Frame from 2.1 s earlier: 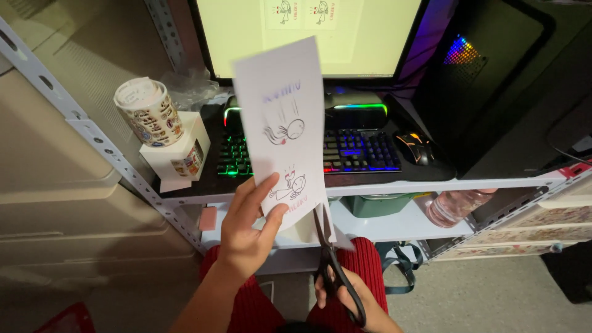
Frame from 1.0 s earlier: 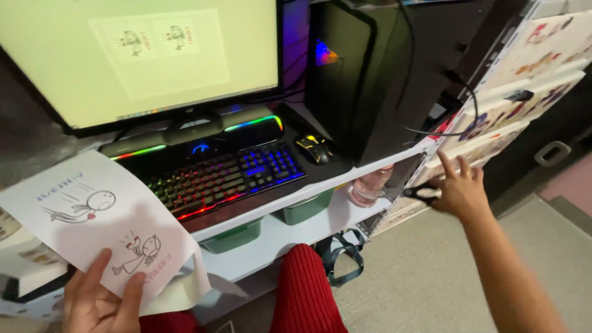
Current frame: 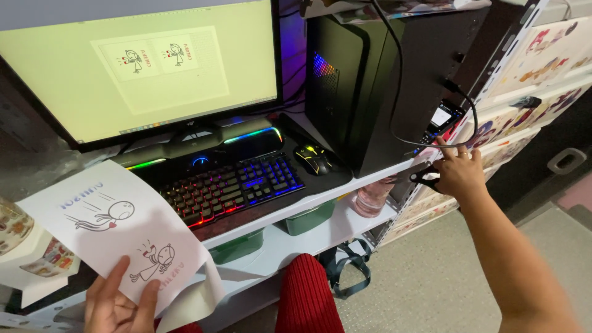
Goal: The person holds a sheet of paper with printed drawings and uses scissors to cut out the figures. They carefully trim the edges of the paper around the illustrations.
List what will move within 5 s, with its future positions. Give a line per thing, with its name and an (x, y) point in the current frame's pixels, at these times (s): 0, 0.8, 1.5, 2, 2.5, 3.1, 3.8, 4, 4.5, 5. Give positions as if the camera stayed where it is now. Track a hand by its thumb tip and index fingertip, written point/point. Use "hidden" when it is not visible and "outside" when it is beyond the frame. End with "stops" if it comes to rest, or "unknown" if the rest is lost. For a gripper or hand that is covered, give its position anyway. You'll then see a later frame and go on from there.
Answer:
white paper sheet with printed drawings: (125, 236) (171, 230) (191, 206) (139, 223) (179, 218) (184, 221) (130, 227) (142, 236) (154, 237) (160, 239)
black-handled scissors: (422, 176) (411, 229) outside (246, 332) (258, 324) outside (243, 307) (238, 314) (249, 302) (246, 300)
left hand: (156, 280)/(124, 262) (182, 283)/(165, 252) (190, 271)/(185, 244) (177, 285)/(134, 260) (176, 278)/(175, 248) (159, 271)/(170, 245) (163, 297)/(124, 278) (167, 300)/(128, 281) (173, 305)/(137, 282) (175, 305)/(140, 281)
right hand: (430, 181)/(436, 168) (408, 235)/(413, 221) outside outside/(233, 323) outside outside outside/(224, 319) outside/(220, 328) outside/(232, 319) outside/(231, 321)

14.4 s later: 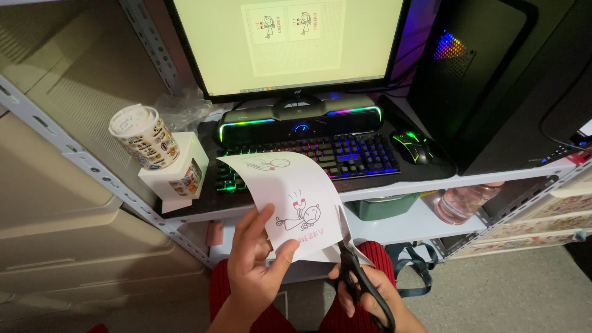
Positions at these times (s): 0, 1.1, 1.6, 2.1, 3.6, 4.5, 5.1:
white paper sheet with printed drawings: (289, 186) (286, 189) (280, 184) (280, 185) (279, 186) (279, 186) (279, 194)
black-handled scissors: (348, 257) (344, 260) (343, 259) (341, 259) (341, 259) (340, 259) (338, 273)
right hand: (364, 294)/(330, 276) (358, 294)/(329, 278) (355, 291)/(327, 279) (354, 291)/(327, 279) (352, 293)/(328, 281) (350, 293)/(327, 282) (336, 309)/(326, 281)

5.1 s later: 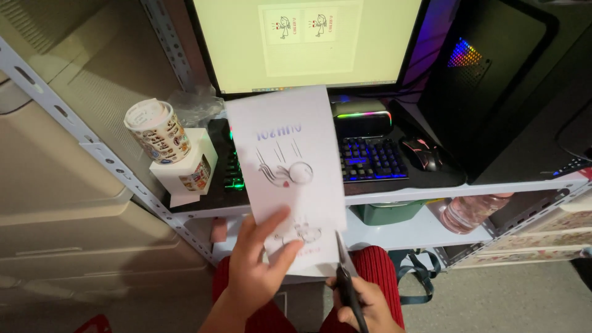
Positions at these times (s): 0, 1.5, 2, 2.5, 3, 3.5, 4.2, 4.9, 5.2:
white paper sheet with printed drawings: (290, 192) (295, 195) (294, 195) (294, 195) (298, 200) (301, 206) (301, 209) (302, 215) (301, 216)
left hand: (297, 245)/(285, 217) (301, 244)/(290, 209) (301, 244)/(289, 209) (301, 244)/(289, 209) (294, 242)/(285, 207) (297, 246)/(289, 211) (296, 243)/(286, 205) (302, 242)/(295, 205) (302, 242)/(295, 206)
right hand: (340, 311)/(330, 282) (337, 298)/(327, 269) (338, 300)/(329, 280) (336, 299)/(338, 291) (339, 297)/(342, 290) (339, 296)/(332, 276) (337, 296)/(339, 287) stops

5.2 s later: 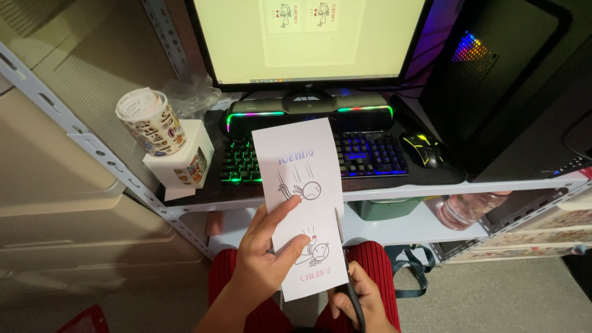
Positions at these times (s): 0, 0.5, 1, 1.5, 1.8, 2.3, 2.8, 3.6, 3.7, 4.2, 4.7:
white paper sheet with printed drawings: (302, 212) (307, 215) (310, 219) (310, 220) (317, 227) (317, 227) (314, 238) (316, 240) (319, 243) (322, 246) (322, 255)
black-handled scissors: (348, 272) (351, 273) (351, 271) (355, 286) (358, 290) (359, 295) (359, 296) (360, 297) stops
left hand: (302, 238)/(296, 201) (306, 243)/(300, 206) (309, 247)/(304, 211) (311, 249)/(305, 211) (315, 253)/(310, 215) (315, 253)/(309, 215) (311, 244)/(308, 205) (314, 249)/(310, 211) (316, 252)/(312, 213) stops
right hand: (336, 294)/(338, 285) (337, 292)/(339, 282) (332, 290)/(341, 280) (332, 290)/(339, 281) (337, 290)/(339, 275) (336, 291)/(338, 274) (331, 292)/(342, 281) (331, 290)/(338, 280) (332, 289)/(339, 279) (334, 285)/(338, 272) (329, 289)/(340, 279)

